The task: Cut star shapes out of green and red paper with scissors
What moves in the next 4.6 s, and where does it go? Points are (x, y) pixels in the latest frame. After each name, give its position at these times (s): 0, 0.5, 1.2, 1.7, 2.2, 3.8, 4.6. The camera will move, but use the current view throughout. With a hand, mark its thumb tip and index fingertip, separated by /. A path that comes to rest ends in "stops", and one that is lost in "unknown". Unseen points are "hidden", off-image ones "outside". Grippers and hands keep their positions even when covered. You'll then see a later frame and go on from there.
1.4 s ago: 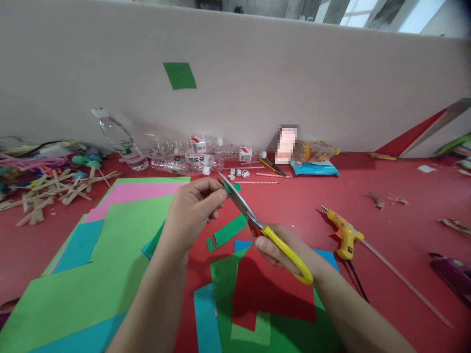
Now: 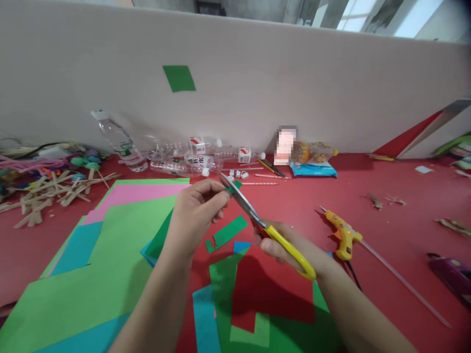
yellow-handled scissors: (263, 227) (263, 226) (263, 227) (261, 227) (271, 206) hidden (290, 207)
small green paper cutout: (233, 187) (233, 184) (233, 183) (231, 182) (248, 207) hidden (219, 209)
green paper strip: (227, 233) (227, 233) (227, 233) (227, 233) (227, 233) (245, 214) (225, 166)
left hand: (228, 195)/(226, 199) (231, 193)/(227, 202) (232, 191)/(226, 204) (230, 191)/(226, 202) (252, 210)/(245, 216) (248, 207)/(240, 213) (220, 184)/(214, 188)
right hand: (257, 243)/(270, 246) (260, 238)/(265, 247) (256, 234)/(267, 249) (254, 232)/(265, 249) (252, 213)/(262, 223) unknown

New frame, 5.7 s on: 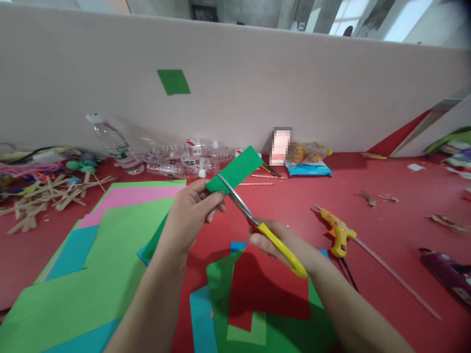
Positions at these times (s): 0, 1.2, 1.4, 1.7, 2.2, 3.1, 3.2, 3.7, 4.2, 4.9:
yellow-handled scissors: (258, 226) (256, 233) (256, 233) (260, 227) (254, 233) (253, 235) (253, 236) (253, 234) (254, 234) (257, 235)
green paper strip: (235, 172) (237, 187) (239, 184) (249, 176) (239, 183) stops
left hand: (225, 195)/(221, 198) (218, 200)/(214, 210) (219, 199)/(212, 200) (214, 186)/(213, 188) (221, 195)/(212, 206) (221, 196)/(209, 208) (220, 196)/(209, 208) (221, 195)/(210, 206) (220, 196)/(211, 208) (214, 192)/(205, 197)
right hand: (244, 237)/(263, 245) (246, 248)/(259, 253) (247, 245)/(258, 251) (252, 238)/(258, 249) (243, 247)/(253, 254) (242, 249)/(256, 254) (242, 249)/(256, 254) (242, 248)/(257, 254) (243, 246)/(258, 253) (252, 253)/(261, 256)

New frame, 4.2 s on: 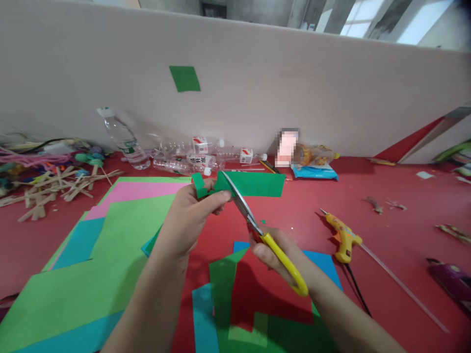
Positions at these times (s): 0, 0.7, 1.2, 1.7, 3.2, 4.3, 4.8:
green paper strip: (247, 183) (246, 181) (247, 170) (250, 182) (252, 164) (249, 166) (249, 167)
left hand: (229, 194)/(219, 205) (222, 189)/(213, 194) (229, 192)/(225, 199) (225, 197)/(217, 205) (236, 190)/(234, 199) stops
right hand: (251, 245)/(264, 253) (260, 253)/(267, 256) (266, 251)/(266, 257) (265, 255)/(268, 254) (265, 246)/(266, 254) (258, 241)/(268, 254) (255, 234)/(266, 254)

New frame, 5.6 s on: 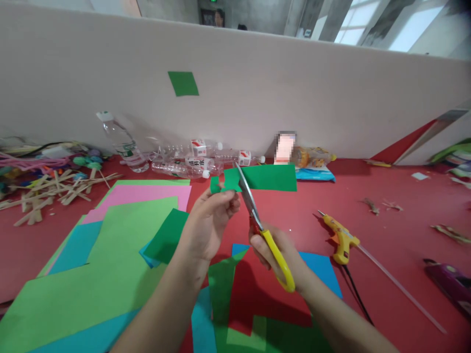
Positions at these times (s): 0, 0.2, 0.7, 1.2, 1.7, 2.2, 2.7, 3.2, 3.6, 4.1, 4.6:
green paper strip: (258, 178) (248, 188) (225, 179) (229, 185) (229, 186) (229, 186) (229, 184) (221, 180) (218, 188) (239, 202) (228, 193)
left hand: (236, 192)/(228, 195) (223, 193)/(214, 191) (225, 189)/(215, 191) (224, 190)/(215, 197) (224, 190)/(215, 197) (223, 191)/(214, 197) (221, 186)/(213, 191) (218, 180)/(212, 184) (214, 187)/(210, 189) (224, 201)/(224, 200) (222, 195)/(212, 194)
right hand: (245, 233)/(257, 247) (242, 240)/(255, 252) (246, 246)/(257, 254) (248, 248)/(253, 259) (249, 248)/(256, 260) (249, 242)/(256, 257) (247, 246)/(255, 261) (255, 242)/(268, 266) (248, 251)/(265, 261) stops

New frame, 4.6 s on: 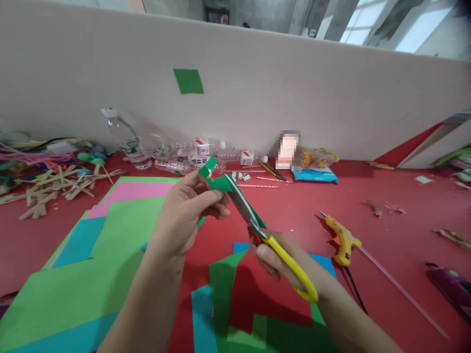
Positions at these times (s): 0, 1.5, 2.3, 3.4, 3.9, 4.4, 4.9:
yellow-handled scissors: (266, 237) (263, 238) (263, 237) (262, 236) (271, 238) (276, 236) (277, 232)
green paper strip: (232, 191) (233, 189) (232, 189) (231, 188) (240, 196) (244, 193) (265, 194)
left hand: (225, 192)/(216, 192) (229, 191)/(221, 196) (228, 193)/(220, 198) (228, 191)/(218, 194) (225, 191)/(219, 203) (222, 188)/(216, 202) (240, 197)/(229, 215)
right hand: (253, 246)/(264, 258) (253, 246)/(261, 258) (250, 242)/(262, 256) (250, 243)/(264, 255) (265, 247)/(270, 264) (271, 248)/(271, 264) (272, 236)/(266, 261)

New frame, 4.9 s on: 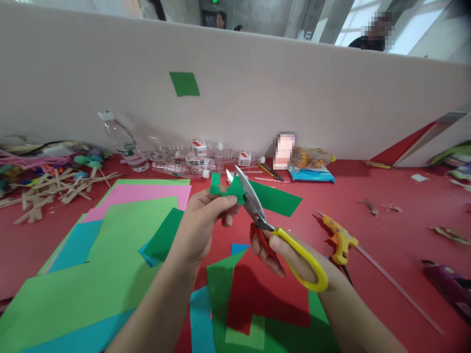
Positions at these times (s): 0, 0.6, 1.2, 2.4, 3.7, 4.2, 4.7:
yellow-handled scissors: (273, 232) (271, 232) (264, 234) (265, 234) (260, 238) stops
green paper strip: (260, 195) (262, 197) (258, 190) (238, 193) (224, 193) (223, 198) (229, 188)
left hand: (236, 198)/(225, 216) (236, 199)/(230, 209) (236, 197)/(229, 206) (232, 189)/(225, 196) (219, 189)/(217, 195) (222, 199)/(222, 208) (228, 192)/(226, 194)
right hand: (267, 237)/(263, 262) (262, 240)/(265, 261) (254, 237)/(260, 253) (252, 237)/(262, 255) (251, 243)/(262, 268) (250, 252)/(265, 263) (249, 245)/(259, 260)

